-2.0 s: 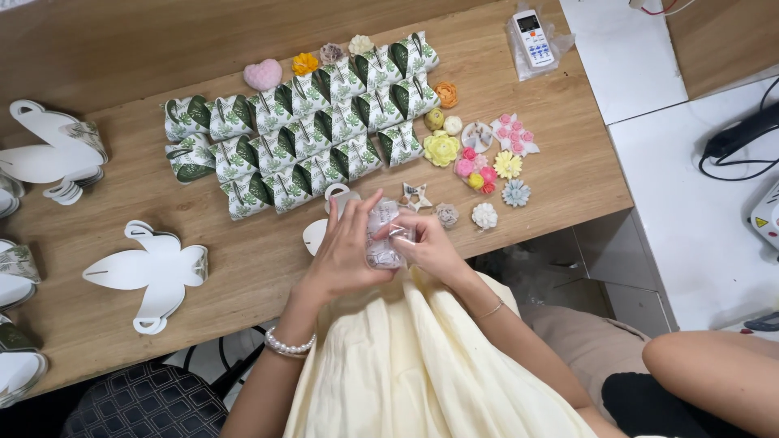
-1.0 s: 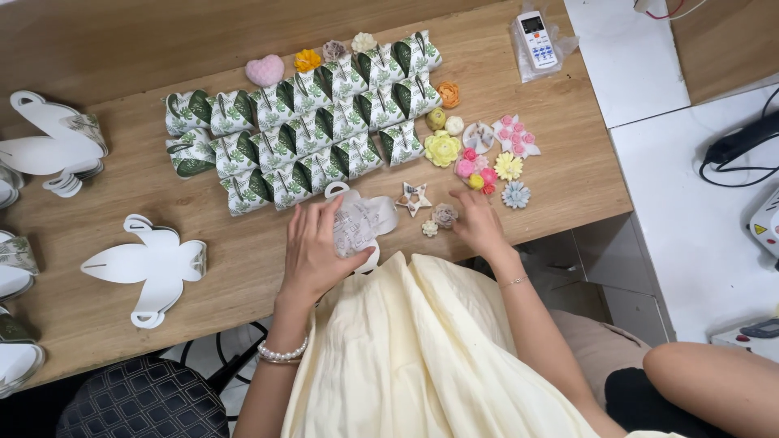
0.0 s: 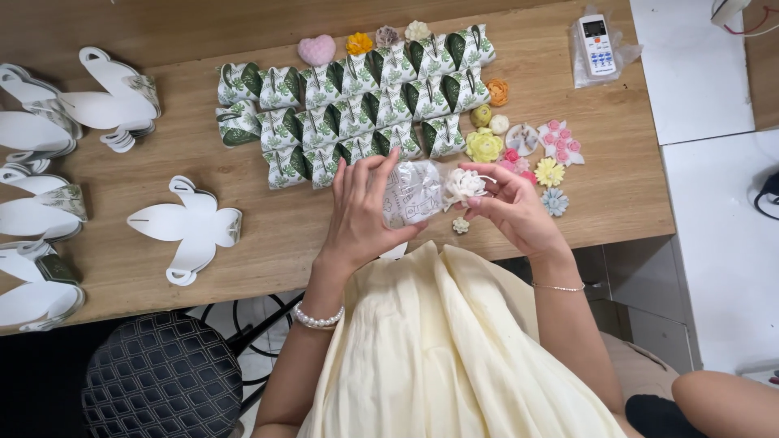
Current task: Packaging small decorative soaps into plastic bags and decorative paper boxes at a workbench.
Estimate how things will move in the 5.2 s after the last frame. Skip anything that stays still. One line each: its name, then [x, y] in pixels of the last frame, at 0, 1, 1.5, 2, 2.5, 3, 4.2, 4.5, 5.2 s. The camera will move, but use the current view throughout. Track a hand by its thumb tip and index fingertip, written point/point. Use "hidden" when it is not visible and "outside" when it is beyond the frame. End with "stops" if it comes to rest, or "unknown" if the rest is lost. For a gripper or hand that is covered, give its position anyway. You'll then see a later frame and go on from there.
printed clear plastic bag: [414, 192] [423, 194] [427, 188] [432, 192] [429, 171] [439, 169] [429, 186] [424, 195] [446, 186]
off-white flower soap: [464, 185] [448, 178] [443, 179] [429, 187] [410, 177] [432, 189] [431, 195] [428, 203] [443, 199]
left hand: [424, 229]/[393, 149] [421, 231]/[403, 149] [430, 211]/[383, 131] [423, 197]/[433, 185] [418, 181]/[421, 166] [397, 175]/[406, 163] [417, 184]/[400, 169] [424, 182]/[413, 155] [412, 184]/[382, 113]
right hand: [471, 202]/[461, 167] [451, 197]/[450, 162] [452, 201]/[450, 163] [445, 203]/[446, 176] [495, 153]/[480, 141] [479, 161]/[472, 162] [446, 173]/[447, 163] [441, 178]/[438, 171] [481, 161]/[490, 141]

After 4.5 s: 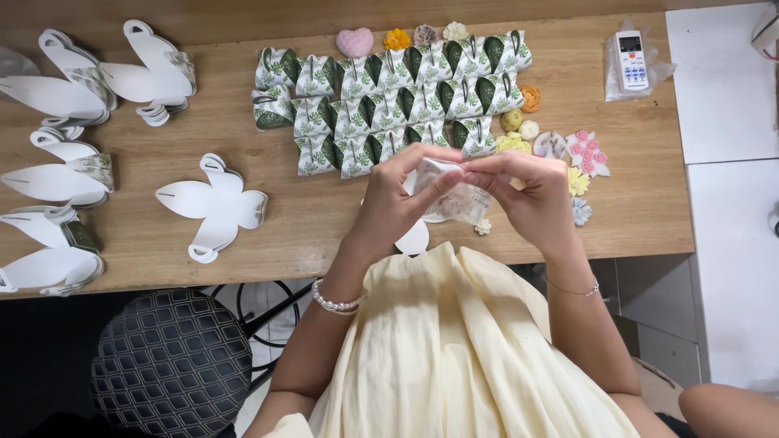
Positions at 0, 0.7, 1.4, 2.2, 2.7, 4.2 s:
printed clear plastic bag: [453, 191] [474, 183] [469, 189] [457, 190] [459, 163] [415, 211]
off-white flower soap: [455, 200] [469, 197] [470, 200] [458, 187] [461, 163] [415, 211]
left hand: [455, 178]/[445, 149] [445, 178]/[419, 104] [474, 231]/[472, 157] [463, 206]/[441, 170] [388, 159]/[366, 142] [396, 223]/[387, 208]
right hand: [471, 175]/[469, 167] [512, 161]/[523, 142] [510, 171]/[511, 157] [495, 172]/[469, 160] [473, 163]/[466, 156] [423, 207]/[428, 196]

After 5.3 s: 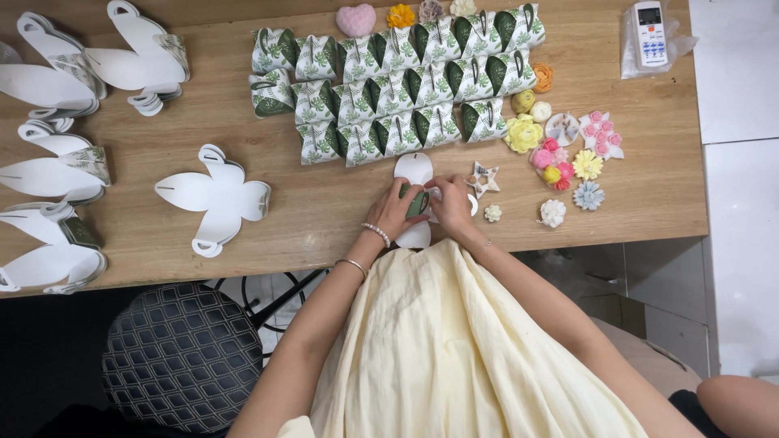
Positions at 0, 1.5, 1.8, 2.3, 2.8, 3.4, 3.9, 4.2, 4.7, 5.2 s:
leaf-print folding paper box: [416, 200] [412, 187] [411, 190] [405, 202] [409, 199] [425, 193] [432, 192] [434, 192] [424, 194] [415, 195]
left hand: [427, 220]/[421, 190] [430, 215]/[412, 180] [433, 223]/[407, 177] [380, 188]/[384, 180] [400, 194]/[404, 187] [421, 197]/[416, 189] [424, 197]/[414, 190] [418, 197]/[412, 192] [419, 197]/[416, 190] [423, 211]/[410, 186]
right hand: [433, 197]/[429, 184] [424, 197]/[427, 189] [428, 199]/[425, 189] [423, 203]/[420, 196] [421, 197]/[418, 190] [430, 194]/[425, 185] [440, 190]/[443, 188] [460, 188]/[476, 177] [434, 201]/[436, 195] [422, 199]/[422, 193]

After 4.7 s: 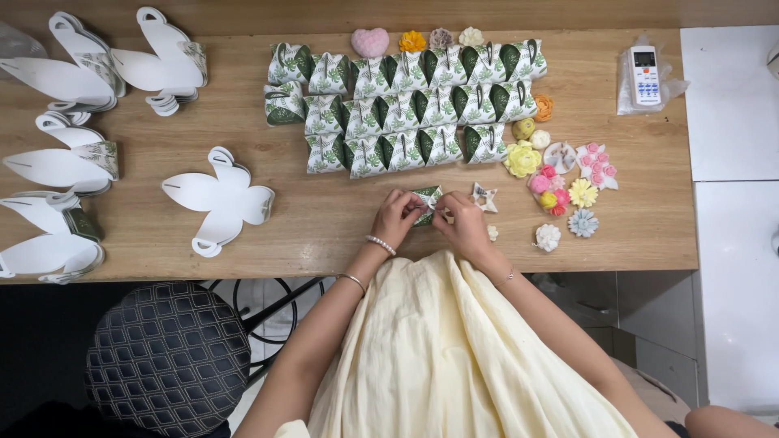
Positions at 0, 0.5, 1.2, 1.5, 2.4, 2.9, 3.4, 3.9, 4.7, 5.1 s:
leaf-print folding paper box: [428, 206] [421, 205] [414, 211] [357, 214] [244, 132] [261, 133] [267, 126] stops
leaf-print folding paper box: [226, 197] [226, 197] [226, 197] [226, 197] [226, 197] [226, 197] [226, 197] [228, 189] [306, 166] [407, 218]
left hand: [423, 210]/[420, 203] [426, 224]/[414, 199] [395, 245]/[387, 232] [364, 237]/[343, 208] [226, 128]/[227, 126] [243, 129]/[246, 126] [176, 151]/[149, 128] [144, 183]/[137, 182] [219, 157]/[213, 164] [358, 210]/[355, 188]
right hand: [437, 214]/[439, 208] [426, 211]/[426, 205] [419, 210]/[415, 204] [368, 214]/[363, 210] [405, 209]/[396, 204] [398, 227]/[389, 219] [400, 224]/[392, 216] [380, 229]/[369, 224] [425, 223]/[434, 199] [446, 221]/[450, 208]

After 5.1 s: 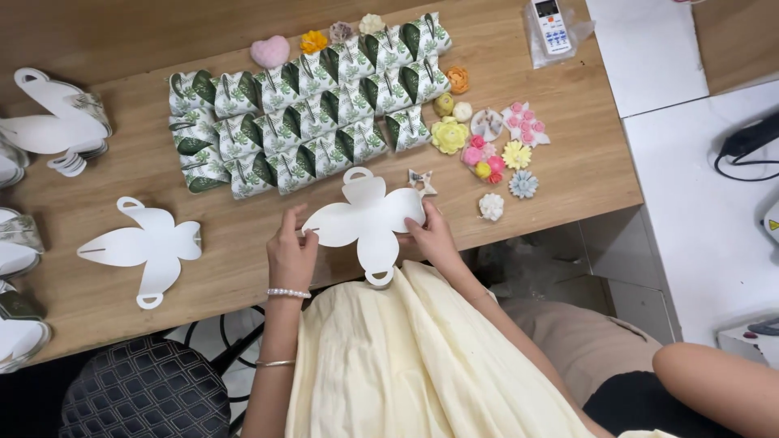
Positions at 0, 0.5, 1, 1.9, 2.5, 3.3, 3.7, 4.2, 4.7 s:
leaf-print folding paper box: [368, 223] [358, 209] [335, 213] stops
printed clear plastic bag: hidden hidden hidden outside [290, 168] [271, 191] [281, 189] [281, 191] [265, 177]
left hand: [311, 230]/[304, 208] [323, 242]/[302, 212] unknown
right hand: [405, 218]/[407, 204] [406, 216]/[405, 204] outside outside [320, 177]/[325, 109] [293, 197]/[295, 152] [320, 166]/[319, 144] [307, 188]/[295, 199] [294, 195]/[301, 163]

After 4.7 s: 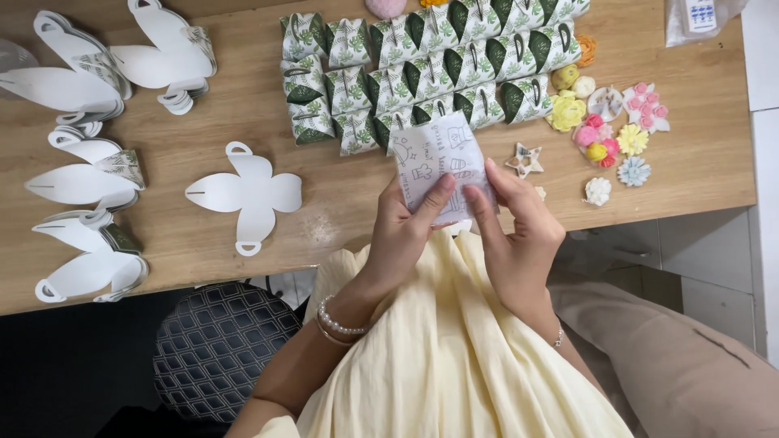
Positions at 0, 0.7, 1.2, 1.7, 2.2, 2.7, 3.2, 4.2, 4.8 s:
printed clear plastic bag: [442, 169] [445, 182] [490, 225] [576, 223] [519, 185] [506, 185] [550, 202] [597, 116] [585, 133]
white star-shaped soap: [525, 159] [525, 159] [525, 159] [525, 159] [525, 159] [536, 150] [582, 123] [584, 185] [573, 167]
left hand: [445, 179]/[453, 165] [422, 196]/[390, 159] [506, 208]/[499, 193] [581, 225]/[544, 208] [515, 166]/[505, 162] [494, 168]/[483, 159] [558, 169]/[552, 142] [558, 138]/[595, 103] [596, 214]/[648, 191]
right hand: [471, 192]/[490, 161] [503, 185]/[503, 183] [516, 212]/[519, 204] [591, 186]/[589, 177] [595, 138]/[601, 119] [564, 163]/[570, 134] [636, 139]/[677, 90] [651, 205]/[668, 155] [596, 203]/[641, 164]

